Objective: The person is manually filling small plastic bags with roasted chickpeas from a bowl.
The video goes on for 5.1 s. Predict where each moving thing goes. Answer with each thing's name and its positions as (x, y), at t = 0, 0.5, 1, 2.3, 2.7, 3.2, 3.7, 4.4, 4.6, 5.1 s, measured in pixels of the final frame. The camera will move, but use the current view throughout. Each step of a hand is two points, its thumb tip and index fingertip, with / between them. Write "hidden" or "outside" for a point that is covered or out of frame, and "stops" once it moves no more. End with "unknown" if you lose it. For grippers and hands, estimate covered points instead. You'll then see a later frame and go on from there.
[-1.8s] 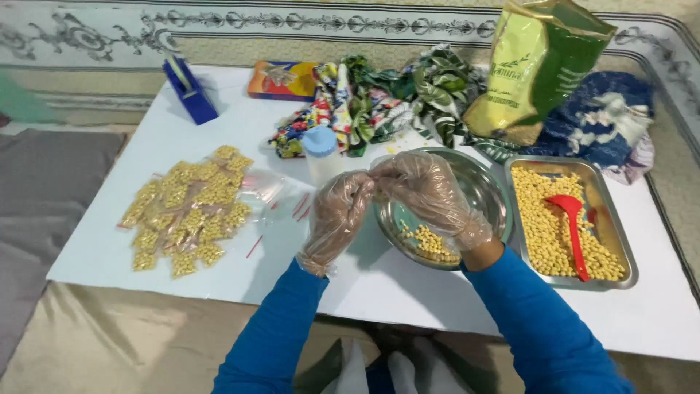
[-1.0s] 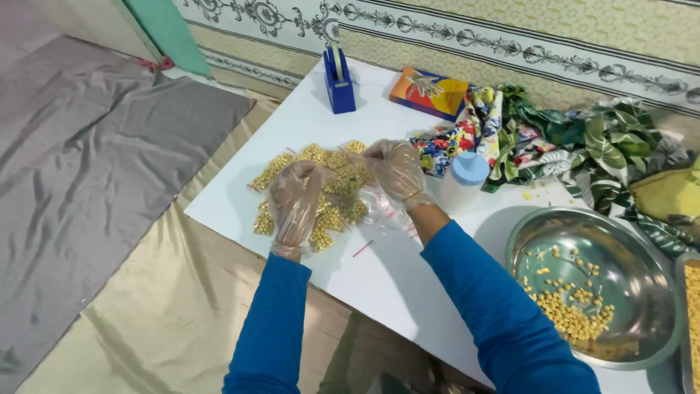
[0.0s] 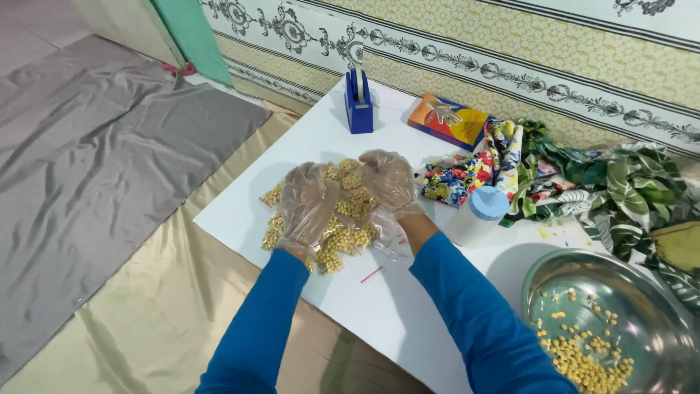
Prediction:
small clear zip bag: hidden hidden (425, 248) (659, 271) (697, 307) (660, 300) (687, 304) (670, 308) stops
left hand: (330, 179)/(317, 163) (435, 233)/(419, 217) (416, 257)/(415, 255) (668, 300)/(637, 278) outside/(683, 311) (685, 318)/(661, 306) (680, 308)/(671, 308) (674, 322)/(664, 314) (683, 319)/(673, 317) (683, 321)/(671, 321)
right hand: (362, 171)/(358, 157) (417, 212)/(416, 195) (421, 251)/(419, 244) (640, 291)/(649, 300) (677, 323)/(686, 325) (656, 343)/(655, 312) (670, 327)/(683, 320) (656, 327)/(670, 315) (664, 331)/(667, 319) (671, 352)/(659, 324)

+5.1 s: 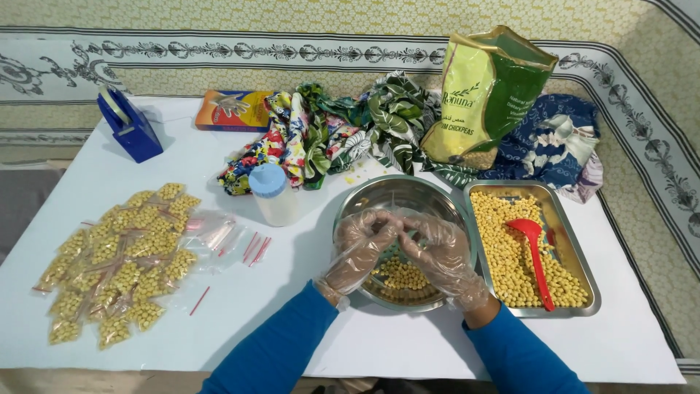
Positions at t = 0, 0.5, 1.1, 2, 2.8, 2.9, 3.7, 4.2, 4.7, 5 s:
small clear zip bag: (396, 211) (394, 208) (405, 213) (404, 210) (410, 213) (409, 213) (406, 207) (399, 220) stops
left hand: (409, 214)/(407, 218) (409, 214)/(398, 216) (405, 218)/(403, 219) (401, 216)/(401, 216) (401, 222)/(400, 221) (402, 219)/(401, 222) (397, 220)/(397, 221) (403, 227)/(403, 230) (398, 230)/(395, 236) (396, 225)/(399, 231)
right hand: (404, 244)/(388, 227) (396, 225)/(386, 225) (409, 221)/(402, 225) (402, 217)/(400, 215) (391, 227)/(396, 228) (391, 229)/(397, 228) (398, 225)/(402, 225) (394, 231)/(400, 232) (398, 229)/(402, 230) (391, 232)/(394, 229)

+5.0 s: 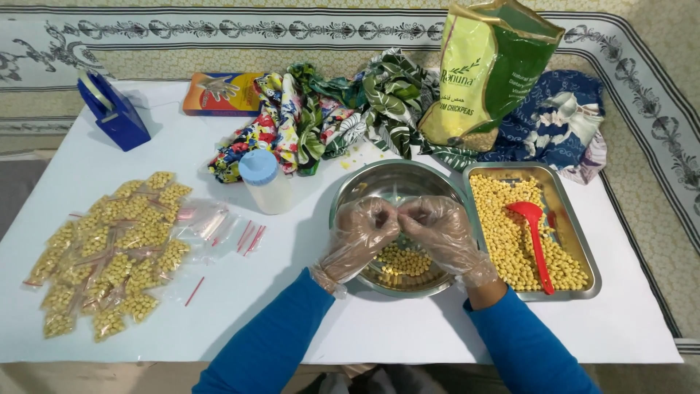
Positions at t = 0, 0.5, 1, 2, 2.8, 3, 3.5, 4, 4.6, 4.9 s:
small clear zip bag: (397, 208) (401, 205) (397, 209) (396, 208) (401, 211) (399, 213) (398, 216) (382, 215) (380, 201) (382, 203)
left hand: (393, 211)/(397, 217) (407, 210)/(401, 208) (400, 213)/(398, 216) (395, 214)/(382, 228) (416, 230)/(408, 197) (413, 232)/(405, 204) (418, 238)/(404, 212) (395, 216)/(387, 198) (409, 202)/(396, 178) (409, 204)/(399, 184)
right hand: (389, 218)/(391, 214) (400, 215)/(401, 213) (393, 215)/(390, 210) (402, 215)/(402, 218) (403, 212)/(399, 208) (400, 213)/(397, 212) (402, 223)/(402, 216) (411, 207)/(408, 207) (377, 278)/(378, 268) (391, 264)/(408, 232)

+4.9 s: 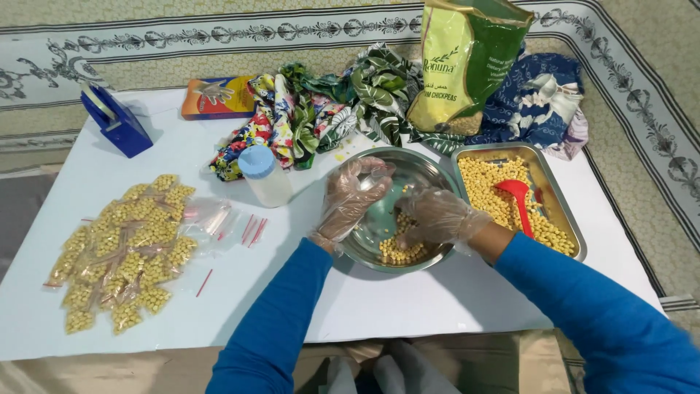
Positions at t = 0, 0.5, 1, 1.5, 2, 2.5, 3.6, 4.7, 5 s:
left hand: (397, 179)/(387, 162) (392, 180)/(380, 161) (396, 185)/(386, 170) (407, 192)/(395, 175) (401, 193)/(390, 172) (402, 193)/(393, 174) (406, 204)/(392, 163) (335, 178)/(380, 168) (400, 185)/(385, 167)
right hand: (385, 240)/(401, 211) (401, 245)/(395, 241) (416, 207)/(413, 205) (398, 179)/(388, 180) (400, 178)/(380, 174) (399, 174)/(380, 170) (395, 175)/(391, 173) (383, 252)/(372, 241) (383, 253)/(404, 215)

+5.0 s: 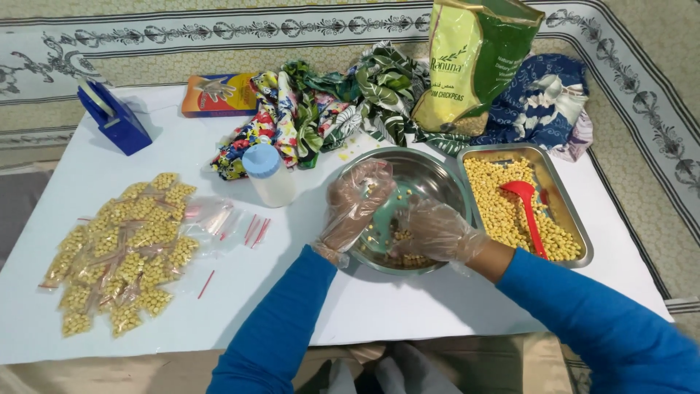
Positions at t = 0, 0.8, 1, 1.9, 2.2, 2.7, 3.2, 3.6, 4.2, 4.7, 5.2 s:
right hand: (384, 252)/(404, 214) (406, 213)/(407, 211) (414, 171)/(402, 165) (402, 165)/(389, 158) (402, 161)/(389, 155) (394, 164)/(386, 157) (397, 165)/(383, 161) (393, 187)/(410, 185) (397, 256)/(408, 228) (409, 239)/(406, 242) (408, 178)/(396, 179)

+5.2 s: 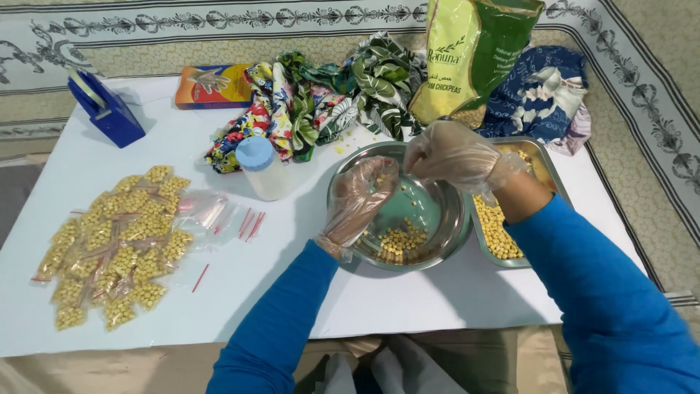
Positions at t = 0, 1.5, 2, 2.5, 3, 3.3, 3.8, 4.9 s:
small clear zip bag: (380, 178) (382, 177) (390, 174) (387, 181) (384, 175) (382, 178) (279, 216) hidden
left hand: (399, 172)/(393, 157) (401, 174)/(391, 163) (396, 168)/(392, 155) (389, 162)/(388, 159) (403, 184)/(395, 158) (383, 163)/(379, 160) (276, 196)/(278, 198) (46, 220)/(50, 208)
right hand: (409, 172)/(397, 174) (389, 168)/(384, 164) (394, 159)/(383, 157) (396, 169)/(384, 157) (394, 165)/(387, 153) (381, 164)/(377, 150) (271, 208)/(268, 195) (128, 177)/(123, 176)

